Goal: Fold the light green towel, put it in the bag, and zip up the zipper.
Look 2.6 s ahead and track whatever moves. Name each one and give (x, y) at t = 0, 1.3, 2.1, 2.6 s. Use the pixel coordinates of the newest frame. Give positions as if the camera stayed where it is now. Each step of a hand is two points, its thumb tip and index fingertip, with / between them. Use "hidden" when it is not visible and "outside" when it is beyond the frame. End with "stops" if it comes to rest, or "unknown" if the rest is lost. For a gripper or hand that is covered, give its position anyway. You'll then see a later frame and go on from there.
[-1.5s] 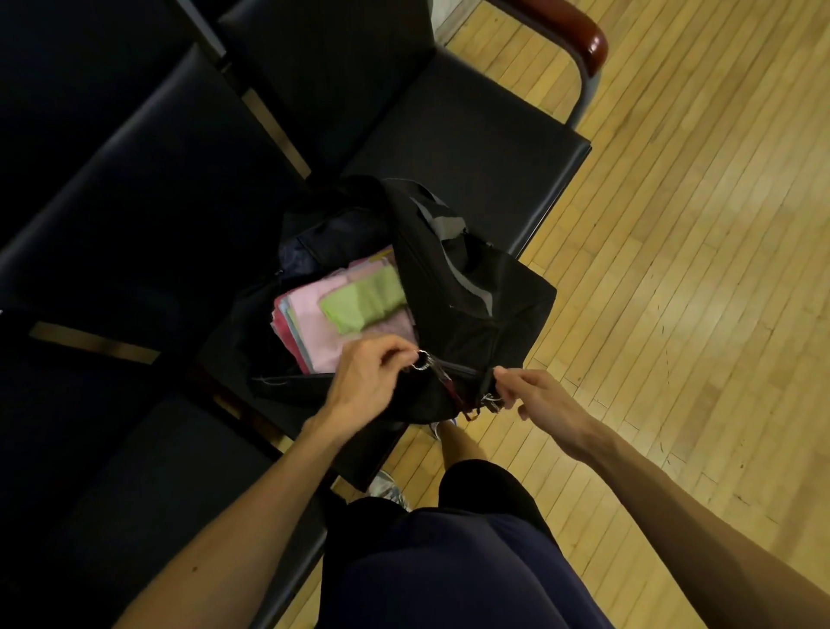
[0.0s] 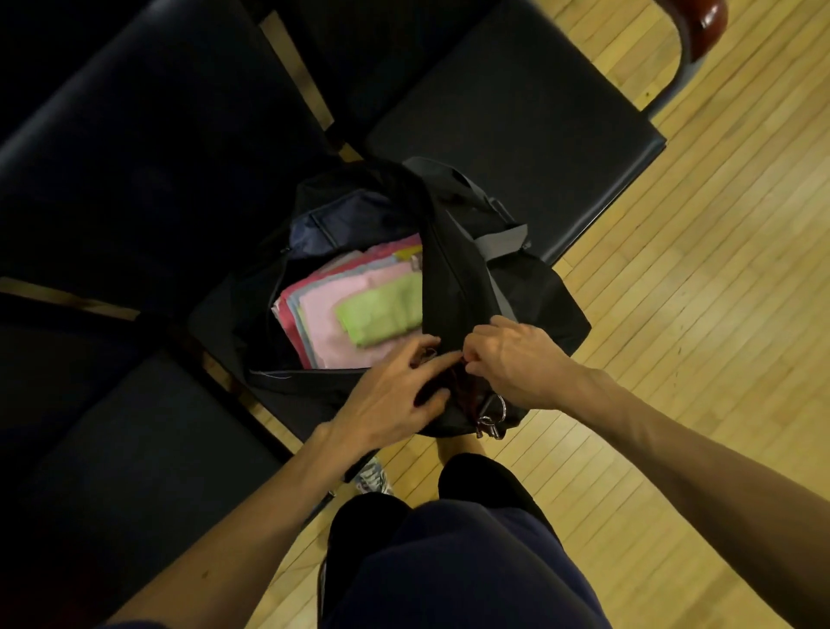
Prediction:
black duffel bag with gray straps: (415, 301) (406, 297) (372, 274) (343, 270)
left hand: (442, 383)/(455, 349) (285, 195)/(310, 229) (58, 102)/(97, 120) (76, 109)/(80, 106)
right hand: (460, 359)/(465, 357) (324, 332)/(388, 315) (313, 290)/(310, 290) (264, 233)/(291, 224)

